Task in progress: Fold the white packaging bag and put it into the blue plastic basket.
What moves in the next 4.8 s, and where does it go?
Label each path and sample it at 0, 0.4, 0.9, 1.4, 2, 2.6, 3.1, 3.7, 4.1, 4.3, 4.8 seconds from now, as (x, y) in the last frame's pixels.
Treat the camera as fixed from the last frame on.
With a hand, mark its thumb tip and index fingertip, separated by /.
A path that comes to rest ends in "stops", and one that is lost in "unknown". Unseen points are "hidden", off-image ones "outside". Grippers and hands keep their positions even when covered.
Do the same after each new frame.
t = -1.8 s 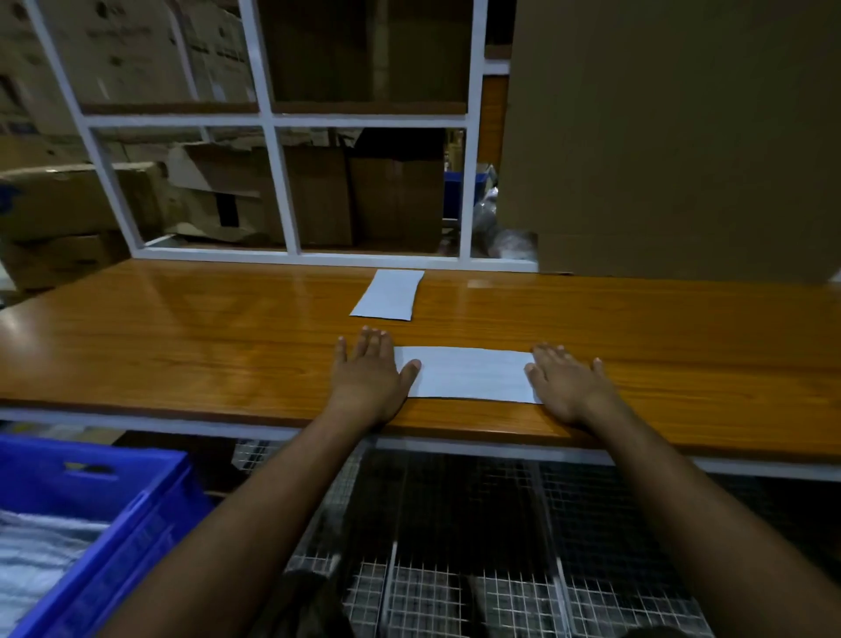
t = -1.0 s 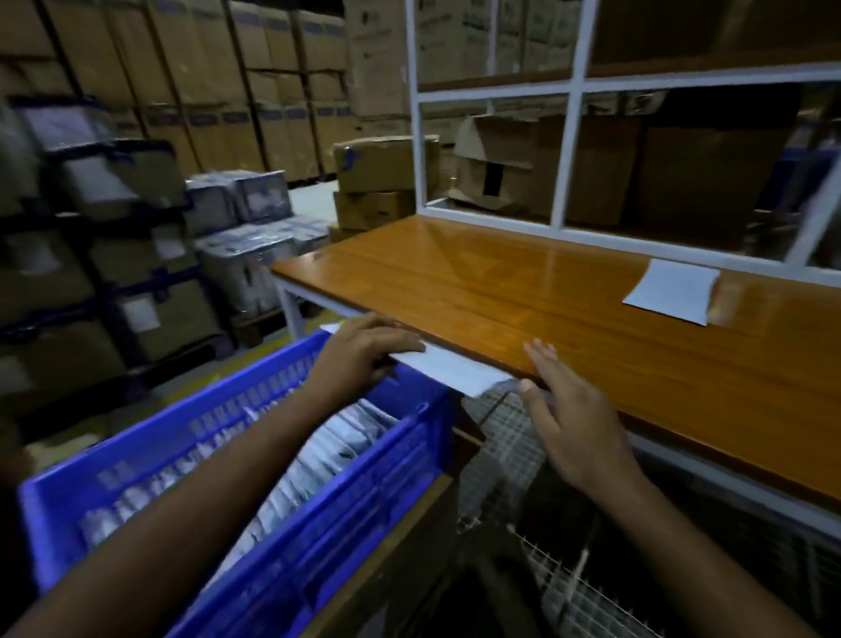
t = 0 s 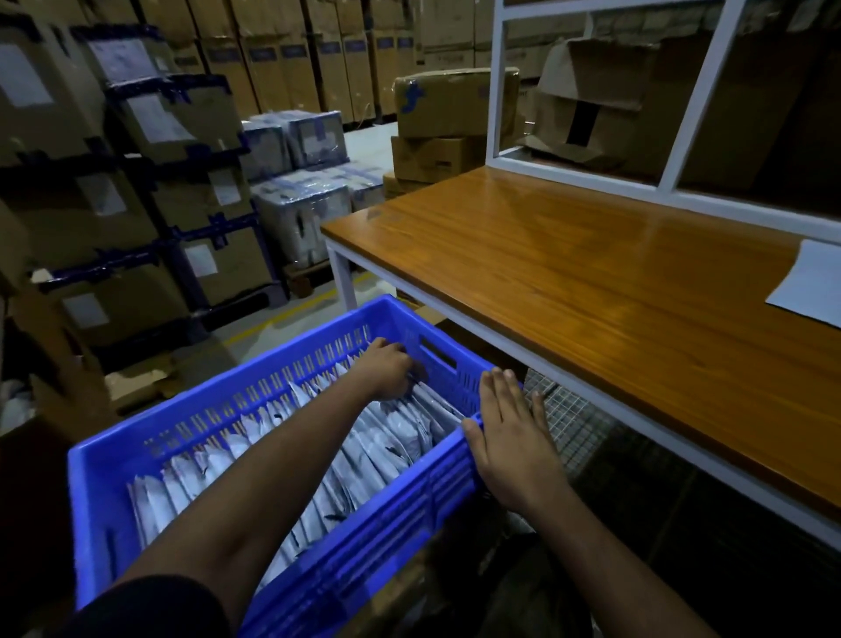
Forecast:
white packaging bag: (812, 283) (812, 283) (812, 283) (834, 286) outside outside outside outside outside outside outside
left hand: (411, 380)/(425, 376) (406, 364)/(436, 349) (656, 320)/(679, 270) outside outside outside outside outside outside outside outside
right hand: (469, 415)/(488, 369) (468, 412)/(488, 357) (789, 369)/(838, 290) outside outside outside outside outside outside outside outside

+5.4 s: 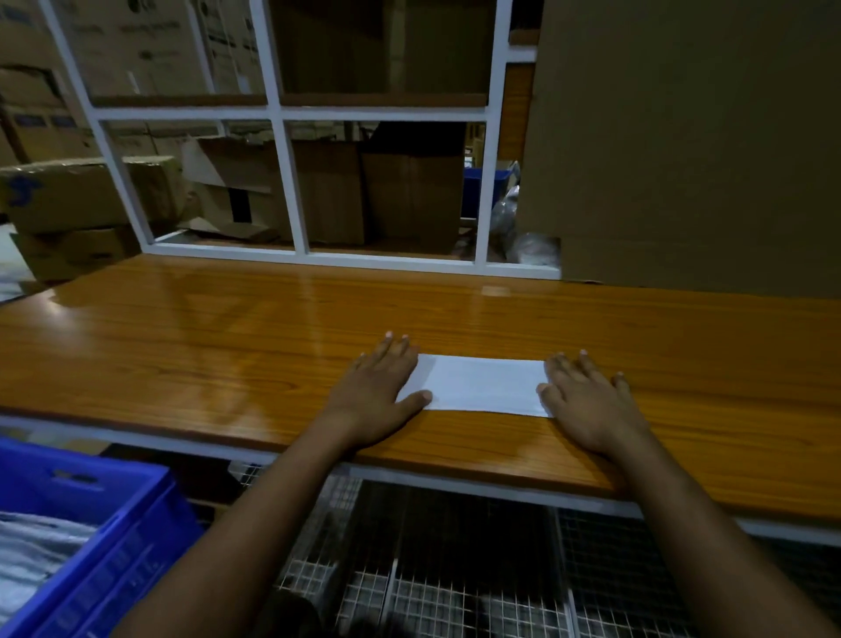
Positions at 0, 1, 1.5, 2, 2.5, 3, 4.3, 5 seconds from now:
white packaging bag: (481, 384) (463, 387) (462, 398) (469, 400) (475, 401) (371, 451) (54, 508) (54, 525)
left hand: (430, 391)/(414, 343) (375, 376)/(365, 358) (445, 377)/(446, 353) (461, 393)/(440, 361) (464, 396)/(438, 351) (361, 480)/(374, 441) (17, 513)/(56, 492) (24, 523)/(44, 509)
right hand: (542, 379)/(549, 353) (547, 405)/(556, 366) (468, 388)/(465, 364) (519, 391)/(524, 362) (535, 394)/(539, 365) (454, 443)/(466, 410) (37, 576)/(67, 524) (59, 570)/(83, 528)

